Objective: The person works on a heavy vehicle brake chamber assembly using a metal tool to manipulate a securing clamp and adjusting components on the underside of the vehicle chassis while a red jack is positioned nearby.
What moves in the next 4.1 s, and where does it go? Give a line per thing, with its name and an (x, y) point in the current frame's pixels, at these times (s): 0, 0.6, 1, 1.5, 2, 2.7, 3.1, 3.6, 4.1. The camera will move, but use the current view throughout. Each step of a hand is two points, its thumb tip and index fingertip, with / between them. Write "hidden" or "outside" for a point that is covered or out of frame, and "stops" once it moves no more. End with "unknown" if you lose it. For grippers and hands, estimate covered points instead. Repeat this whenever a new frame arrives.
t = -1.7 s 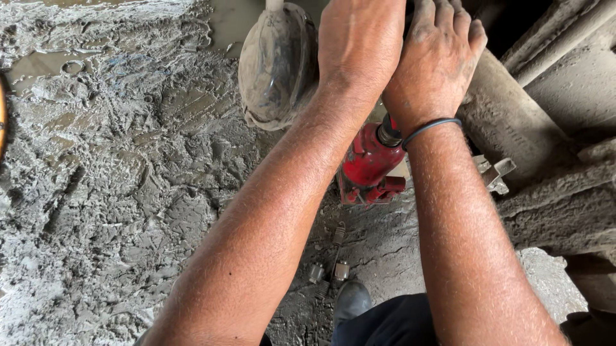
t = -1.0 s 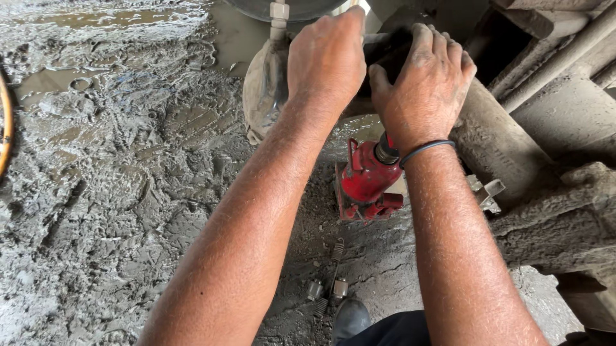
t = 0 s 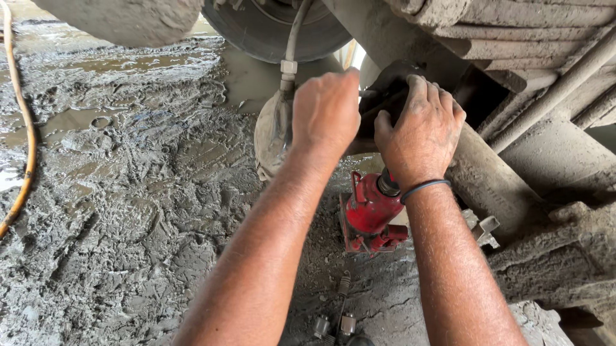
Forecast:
left hand: (347, 90)/(350, 85) (360, 99)/(358, 104) (354, 96)/(356, 91) (363, 101)/(364, 104) (363, 104)/(358, 95) (358, 88)/(354, 91) (348, 85)/(349, 83) (407, 87)/(374, 68) (336, 99)/(307, 65)
right hand: (383, 118)/(412, 80) (388, 114)/(415, 78) (392, 116)/(416, 75) (389, 117)/(417, 76) (394, 119)/(417, 76) (393, 115)/(421, 75) (399, 110)/(416, 74) (408, 87)/(409, 80) (432, 85)/(441, 77)

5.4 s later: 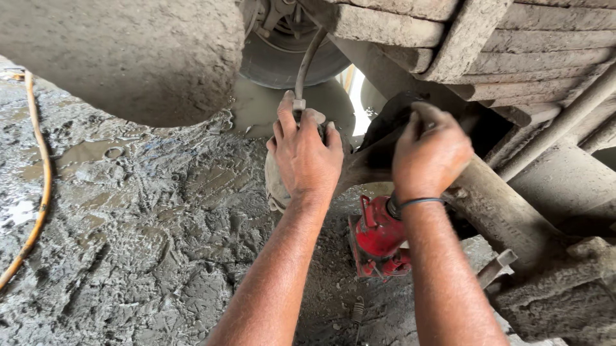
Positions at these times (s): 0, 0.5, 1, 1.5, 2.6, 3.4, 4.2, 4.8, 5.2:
left hand: (331, 128)/(317, 120) (332, 131)/(313, 117) (350, 150)/(353, 140) (353, 146)/(360, 117) (385, 156)/(379, 114) (367, 152)/(365, 126) (362, 143)/(359, 120) (334, 108)/(334, 97) (334, 106)/(335, 103)
right hand: (417, 115)/(417, 107) (410, 118)/(412, 112) (404, 126)/(411, 109) (417, 107)/(420, 102) (413, 125)/(404, 112) (401, 109)/(384, 94) (409, 128)/(387, 113) (377, 117)/(370, 103) (365, 130)/(362, 121)

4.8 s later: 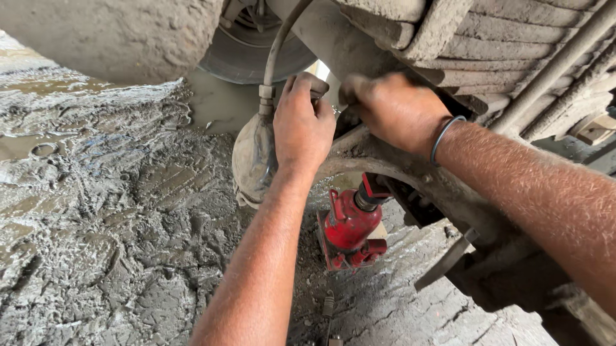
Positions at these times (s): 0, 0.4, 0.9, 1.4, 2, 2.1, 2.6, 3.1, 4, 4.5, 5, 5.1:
left hand: (320, 99)/(320, 88) (321, 98)/(321, 94) (325, 103)/(326, 101) (322, 106)/(325, 98) (313, 89)/(318, 85) (317, 89)/(318, 83) (314, 92)/(320, 88) (322, 91)/(320, 87) (321, 96)/(319, 93) stops
right hand: (363, 110)/(356, 96) (351, 124)/(347, 114) (356, 123)/(347, 105) (347, 108)/(352, 100) (348, 112)/(357, 110) (343, 128)/(350, 126) (346, 105)/(355, 97) (353, 116)/(359, 108) (354, 105)/(344, 99) (363, 106)/(348, 99) (353, 112)/(346, 106) (353, 114)/(351, 113)

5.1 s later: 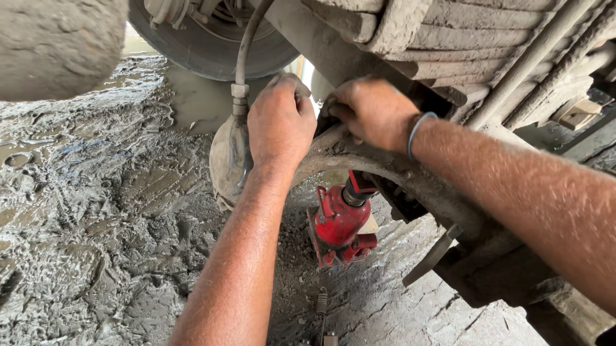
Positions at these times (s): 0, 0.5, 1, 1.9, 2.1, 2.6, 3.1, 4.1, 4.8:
right hand: (337, 112)/(336, 111) (344, 97)/(334, 84) (329, 98)/(337, 92) (332, 133)/(331, 115) (335, 93)/(328, 86) (344, 108)/(334, 104) (372, 141)/(357, 131) (375, 115)/(373, 103) (376, 99)/(354, 82)

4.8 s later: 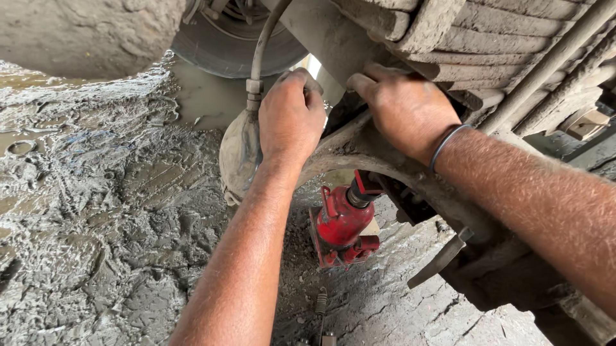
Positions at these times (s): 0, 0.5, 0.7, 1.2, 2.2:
left hand: (312, 88)/(314, 93) (310, 91)/(315, 96) (311, 91)/(315, 94) (312, 89)/(316, 95) (297, 86)/(310, 89)
right hand: (385, 100)/(364, 82) (381, 98)/(369, 80) (372, 97)/(365, 73) (359, 87)/(355, 76) (343, 96)/(334, 73)

